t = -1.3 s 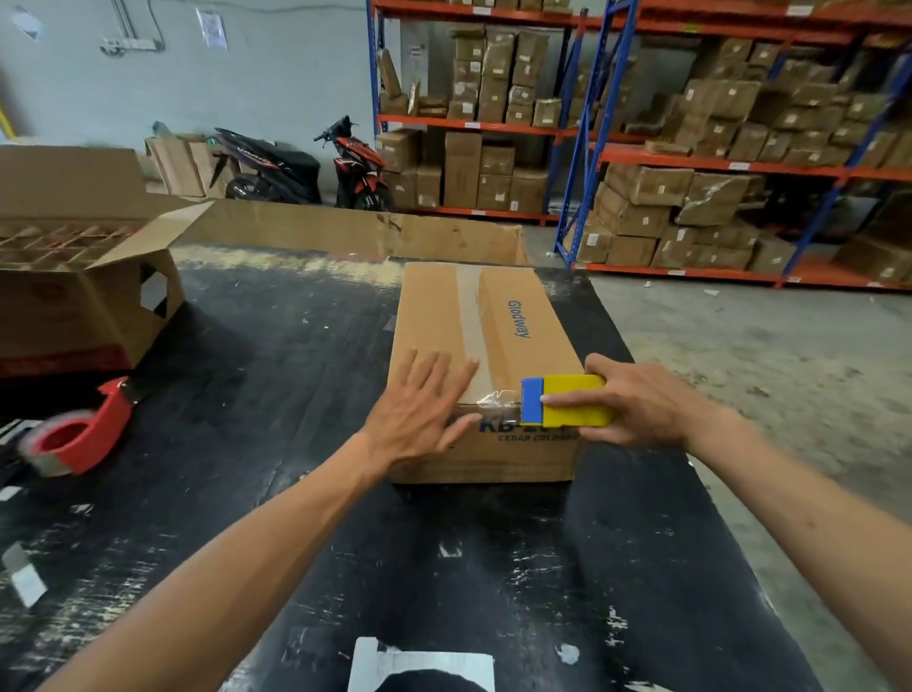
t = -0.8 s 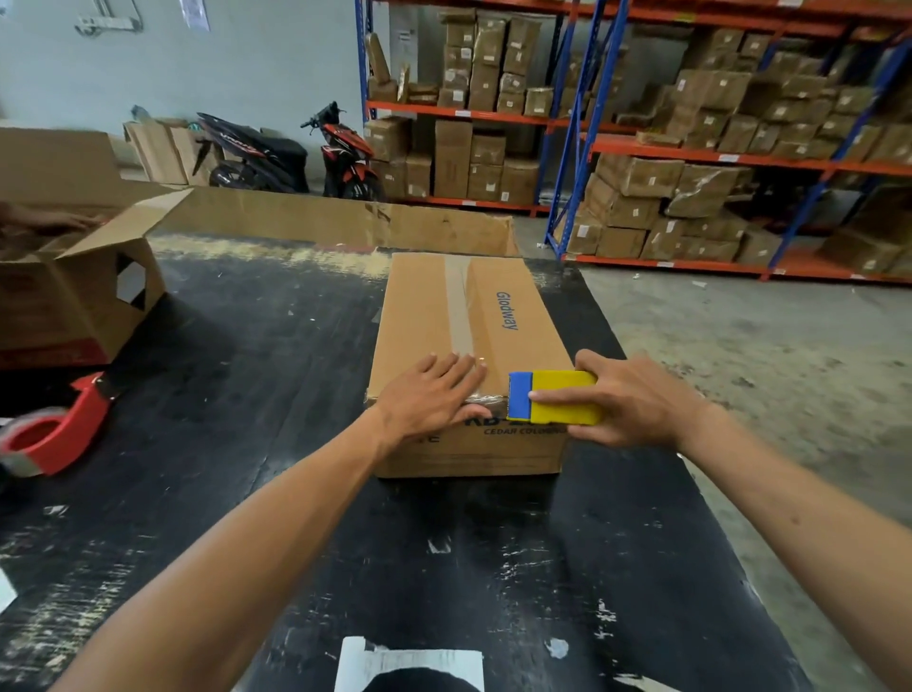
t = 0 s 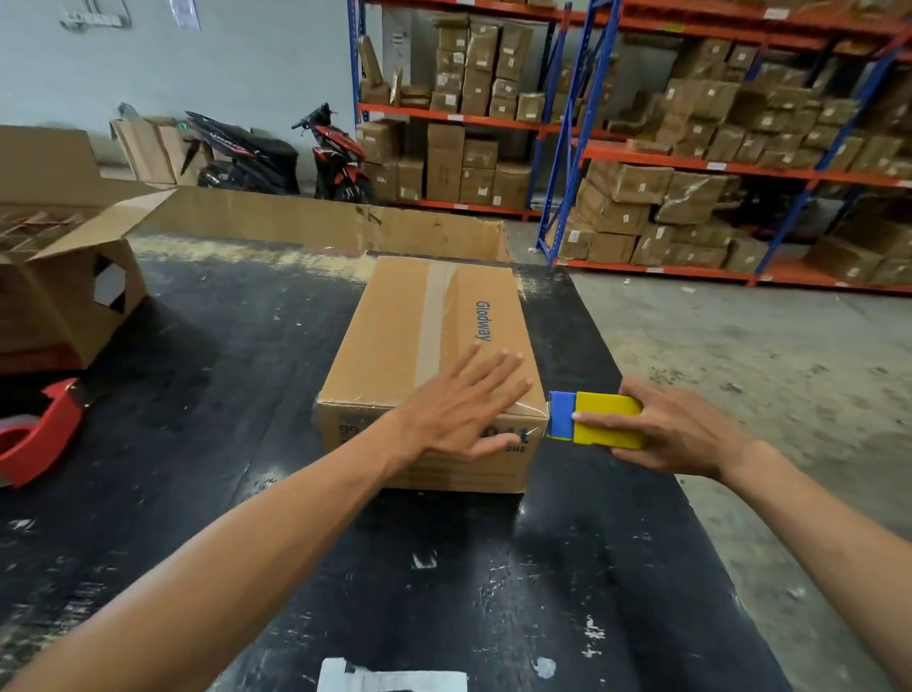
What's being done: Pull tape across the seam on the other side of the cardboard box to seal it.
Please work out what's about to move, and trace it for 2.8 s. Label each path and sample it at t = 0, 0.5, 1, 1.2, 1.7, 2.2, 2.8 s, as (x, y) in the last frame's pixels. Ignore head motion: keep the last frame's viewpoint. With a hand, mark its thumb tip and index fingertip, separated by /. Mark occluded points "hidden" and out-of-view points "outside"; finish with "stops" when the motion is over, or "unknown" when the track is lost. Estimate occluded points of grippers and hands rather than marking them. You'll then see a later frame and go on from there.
Glodway cardboard box: (435, 368) (435, 367) (430, 365) (440, 363) (462, 369) (452, 368) (447, 368)
yellow and blue tape dispenser: (596, 419) (583, 437) (606, 419) (587, 445) (506, 493) (443, 521) (437, 523)
left hand: (514, 433)/(522, 374) (547, 422)/(521, 382) (538, 405)/(520, 366) (484, 420)/(482, 357) (445, 403)/(450, 351) (425, 398)/(435, 352) (420, 396)/(432, 349)
right hand: (611, 449)/(578, 411) (598, 484)/(569, 438) (610, 458)/(586, 419) (572, 445)/(556, 413) (493, 479)/(484, 449) (445, 495)/(441, 502) (466, 478)/(470, 455)

